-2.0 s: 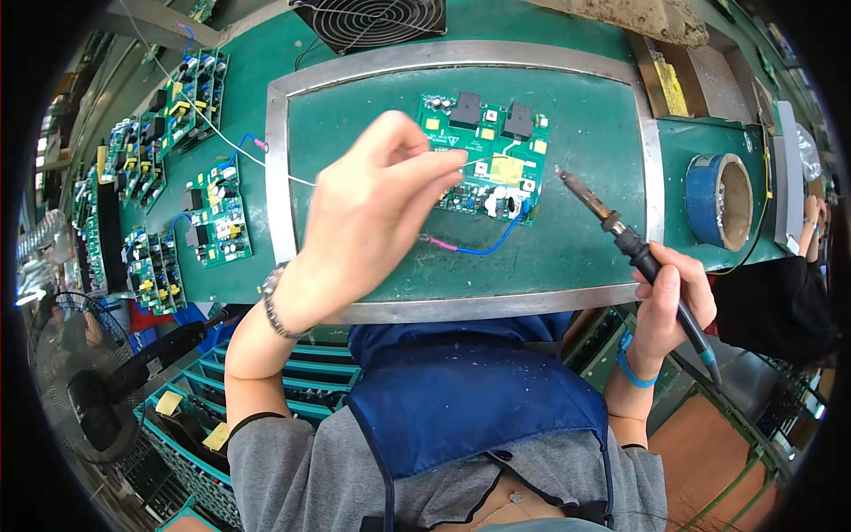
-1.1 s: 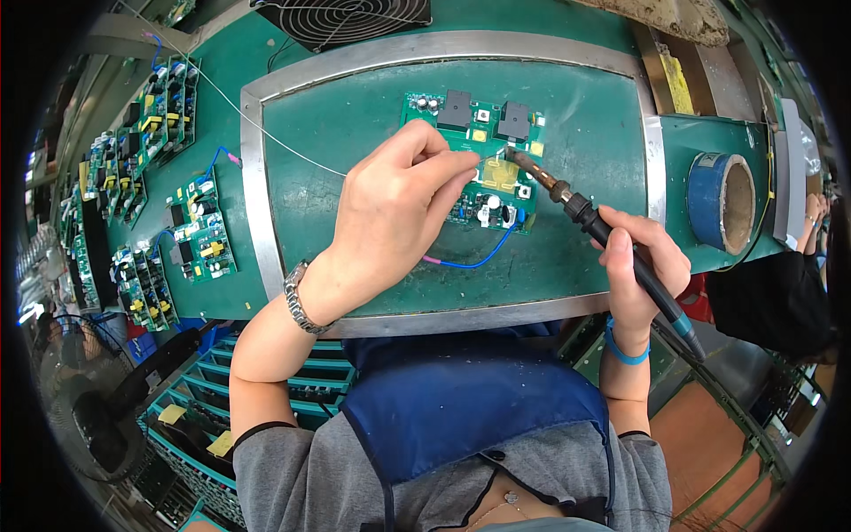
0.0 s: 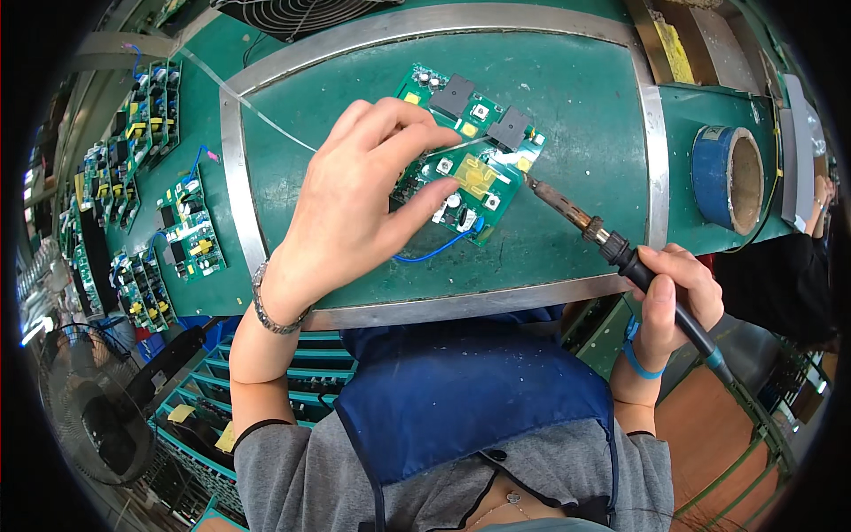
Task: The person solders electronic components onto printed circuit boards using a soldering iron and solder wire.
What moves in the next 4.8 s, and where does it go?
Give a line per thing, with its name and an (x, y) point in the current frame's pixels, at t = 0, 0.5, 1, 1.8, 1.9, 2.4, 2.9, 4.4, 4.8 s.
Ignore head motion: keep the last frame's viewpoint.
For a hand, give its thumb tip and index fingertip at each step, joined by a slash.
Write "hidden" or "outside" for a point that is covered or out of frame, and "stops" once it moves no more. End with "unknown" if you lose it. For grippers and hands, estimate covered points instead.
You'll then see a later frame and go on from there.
soldering iron with black handle: (625, 259) (590, 254) (592, 263) (555, 242) (550, 247) (614, 251) (614, 262) (592, 212) (596, 214)
thin silver solder wire: (290, 136) (296, 174) (298, 173) (261, 179) (261, 179) (288, 179) (276, 171) (288, 188) (293, 186)
green circuit board with blue lead: (459, 153) (451, 149) (451, 149) (451, 149) (451, 149) (451, 149) (450, 143) (441, 141) (441, 141)
left hand: (433, 165)/(447, 146) (442, 197)/(466, 176) (447, 196)/(464, 173) (406, 196)/(418, 178) (407, 197)/(420, 178) (438, 223)/(438, 191) (420, 207)/(434, 174) (427, 220)/(446, 200) (429, 220)/(447, 197)
right hand: (654, 278)/(651, 249) (610, 270)/(613, 246) (608, 279)/(611, 256) (577, 254)/(576, 231) (569, 258)/(568, 235) (647, 272)/(643, 247) (642, 279)/(637, 255) (619, 224)/(607, 198) (615, 230)/(604, 202)

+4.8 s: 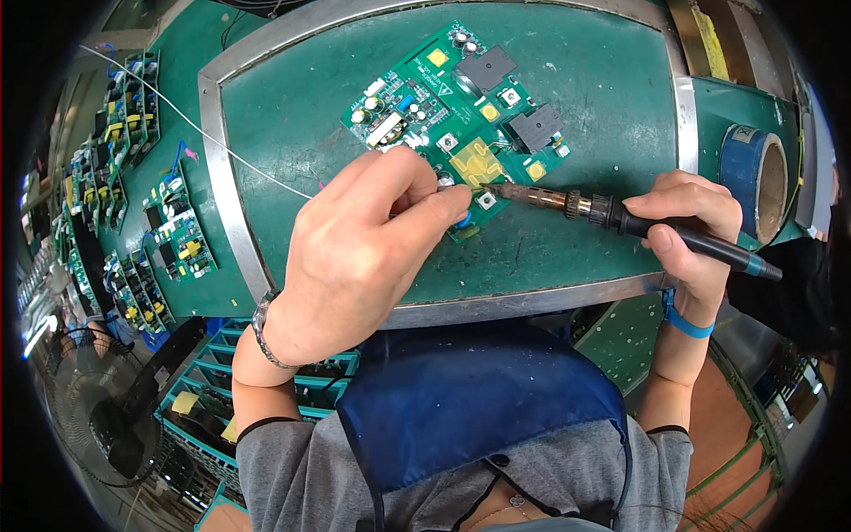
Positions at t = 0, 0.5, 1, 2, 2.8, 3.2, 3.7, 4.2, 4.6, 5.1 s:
soldering iron with black handle: (625, 218) (642, 233) (672, 283) (686, 294) (681, 210) (660, 197) (647, 200) (648, 206) (677, 230) (678, 239)
thin silver solder wire: (279, 184) (242, 163) (242, 132) (229, 73) (299, 60) (294, 59) (284, 70) (289, 71) (282, 76) (226, 108)
green circuit board with blue lead: (453, 125) (453, 125) (456, 126) (472, 146) (472, 182) (474, 180) (474, 180) (474, 180) (473, 182) (490, 161)
left hand: (439, 218)/(460, 193) (419, 206)/(421, 158) (395, 228)/(419, 144) (453, 41)/(434, 13) (471, 90)/(465, 87) (458, 110)/(442, 108) (461, 111)/(445, 106) (468, 104)/(455, 99) (472, 95)/(445, 94) (402, 99)/(386, 96)
right hand: (645, 238)/(635, 206) (667, 262)/(661, 223) (706, 315)/(694, 272) (714, 335)/(714, 294) (721, 235)/(707, 205) (710, 210)/(686, 188) (693, 214)/(675, 191) (693, 223)/(678, 198) (722, 259)/(702, 226) (722, 278)/(707, 240)

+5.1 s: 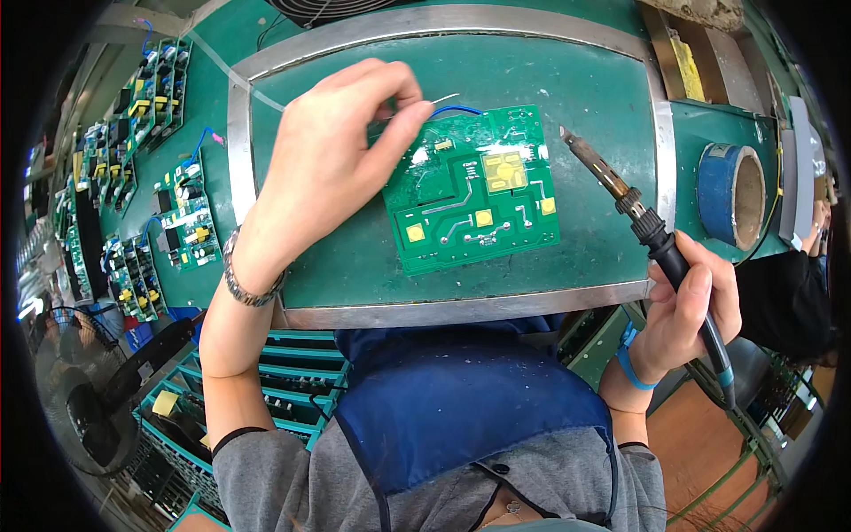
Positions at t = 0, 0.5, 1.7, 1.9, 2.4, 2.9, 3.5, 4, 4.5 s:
soldering iron with black handle: (656, 237) (591, 240) (607, 262) (598, 254) (592, 262) (586, 277) (566, 283) (540, 284) (594, 301)
thin silver solder wire: (265, 98) (224, 161) (286, 162) (290, 160) (295, 155) (305, 157) (288, 161) (281, 163) (287, 228)
left hand: (418, 111)/(404, 108) (369, 175)/(374, 160) (433, 198)/(451, 182) (434, 200)/(457, 183) (441, 198)/(463, 178) (447, 204)/(468, 188) (425, 206)/(445, 188) (403, 208)/(421, 186) (441, 281)/(459, 266)
right hand: (698, 265)/(682, 236) (641, 262)/(629, 236) (651, 288)/(639, 258) (643, 279)/(632, 247) (619, 288)/(624, 261) (605, 300)/(614, 273) (583, 306)/(592, 281) (557, 303)/(564, 278) (620, 329)/(621, 300)

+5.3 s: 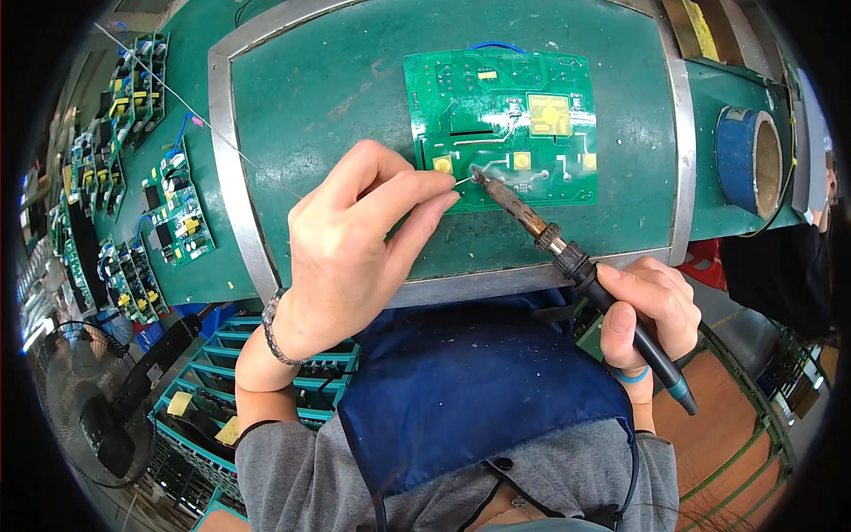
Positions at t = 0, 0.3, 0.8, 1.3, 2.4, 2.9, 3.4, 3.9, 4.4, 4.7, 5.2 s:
soldering iron with black handle: (581, 271) (581, 274) (594, 308) (574, 279) (598, 282) (595, 291) (594, 286) (608, 284) (617, 283) (620, 282) (625, 277)
thin silver solder wire: (265, 174) (274, 171) (273, 203) (276, 198) (292, 190) (301, 177) (298, 181) (310, 169) (320, 158) (329, 151) (348, 131)
left hand: (437, 199)/(449, 175) (441, 199)/(454, 176) (423, 231)/(444, 205) (426, 218)/(442, 193) (442, 220)/(463, 197) (448, 209)/(469, 183) (444, 215)/(469, 190) (456, 212)/(485, 190) (469, 208)/(497, 189) (473, 206)/(503, 186) (484, 196)/(518, 178)
right hand: (605, 296)/(611, 266) (605, 301)/(612, 271) (614, 341)/(623, 308) (596, 306)/(603, 277) (623, 313)/(631, 283) (618, 315)/(623, 288) (618, 315)/(623, 287) (629, 311)/(634, 281) (641, 310)/(646, 279) (642, 308)/(646, 280) (649, 308)/(655, 279)

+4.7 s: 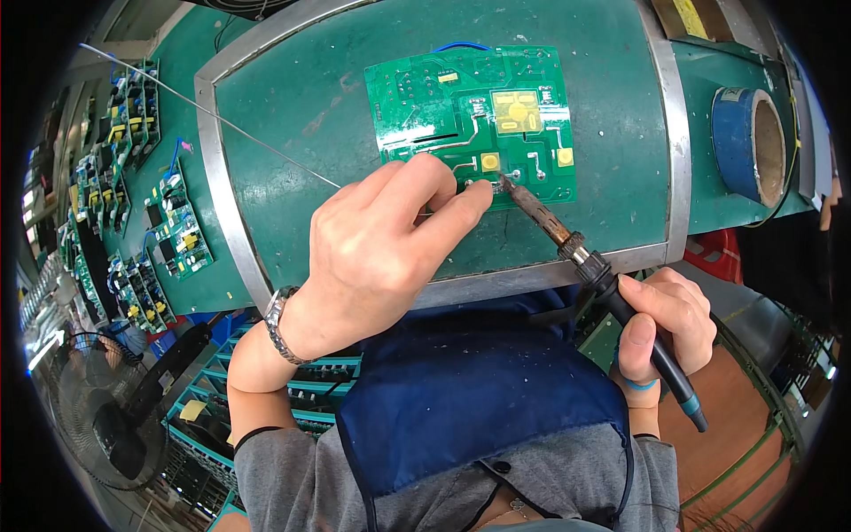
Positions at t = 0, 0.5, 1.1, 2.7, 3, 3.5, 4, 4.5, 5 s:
soldering iron with black handle: (602, 281) (609, 276) (641, 273) (631, 287) (650, 288) (637, 246) (644, 261) (649, 303) (636, 297)
thin silver solder wire: (303, 166) (319, 146) (339, 212) (305, 152) (308, 125) (331, 117) (351, 119) (350, 190) (355, 175)
left hand: (448, 210)/(474, 188) (458, 199)/(488, 178) (484, 275)/(507, 262) (472, 186)/(502, 162) (489, 164)/(524, 140) (487, 163)/(520, 141) (494, 187)/(534, 162) (511, 250)/(536, 238) (510, 217)/(528, 206)
right hand: (627, 308)/(631, 278) (636, 308)/(642, 277) (672, 306)/(671, 270) (658, 308)/(657, 281) (671, 320)/(674, 287) (661, 269)/(664, 240) (667, 285)/(670, 257) (683, 337)/(678, 306) (659, 325)/(658, 300)

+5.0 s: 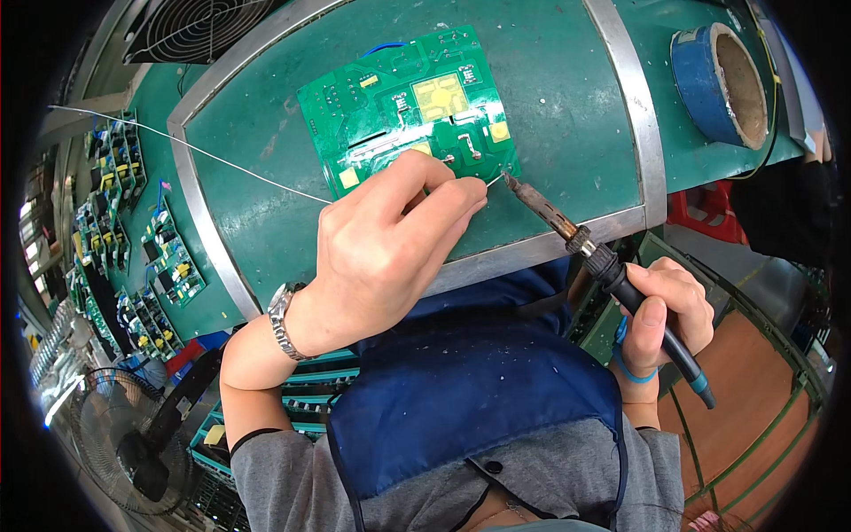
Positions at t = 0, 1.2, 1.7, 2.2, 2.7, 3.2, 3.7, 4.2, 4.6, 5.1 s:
soldering iron with black handle: (609, 270) (643, 234) (638, 236) (685, 233) (776, 185) (695, 167) (636, 161) (634, 162) (642, 155) (635, 143)
thin silver solder wire: (296, 190) (283, 188) (288, 188) (175, 179) (147, 224) (165, 205) stops
green circuit board with blue lead: (406, 122) (406, 122) (406, 122) (406, 122) (406, 122) (413, 119) (114, 219) outside hidden hidden
left hand: (459, 205)/(471, 190) (446, 201)/(471, 179) (451, 199)/(476, 176) (351, 123)/(360, 93) (252, 142)/(251, 131) (317, 79)/(326, 81) unknown
right hand: (639, 298)/(636, 270) (700, 249)/(673, 222) (691, 246)/(666, 221) (756, 263)/(722, 227) (789, 195)/(785, 176) (730, 203)/(718, 169) (676, 177)/(651, 151) (670, 183)/(648, 157) (684, 183)/(661, 155) (680, 175)/(659, 146)

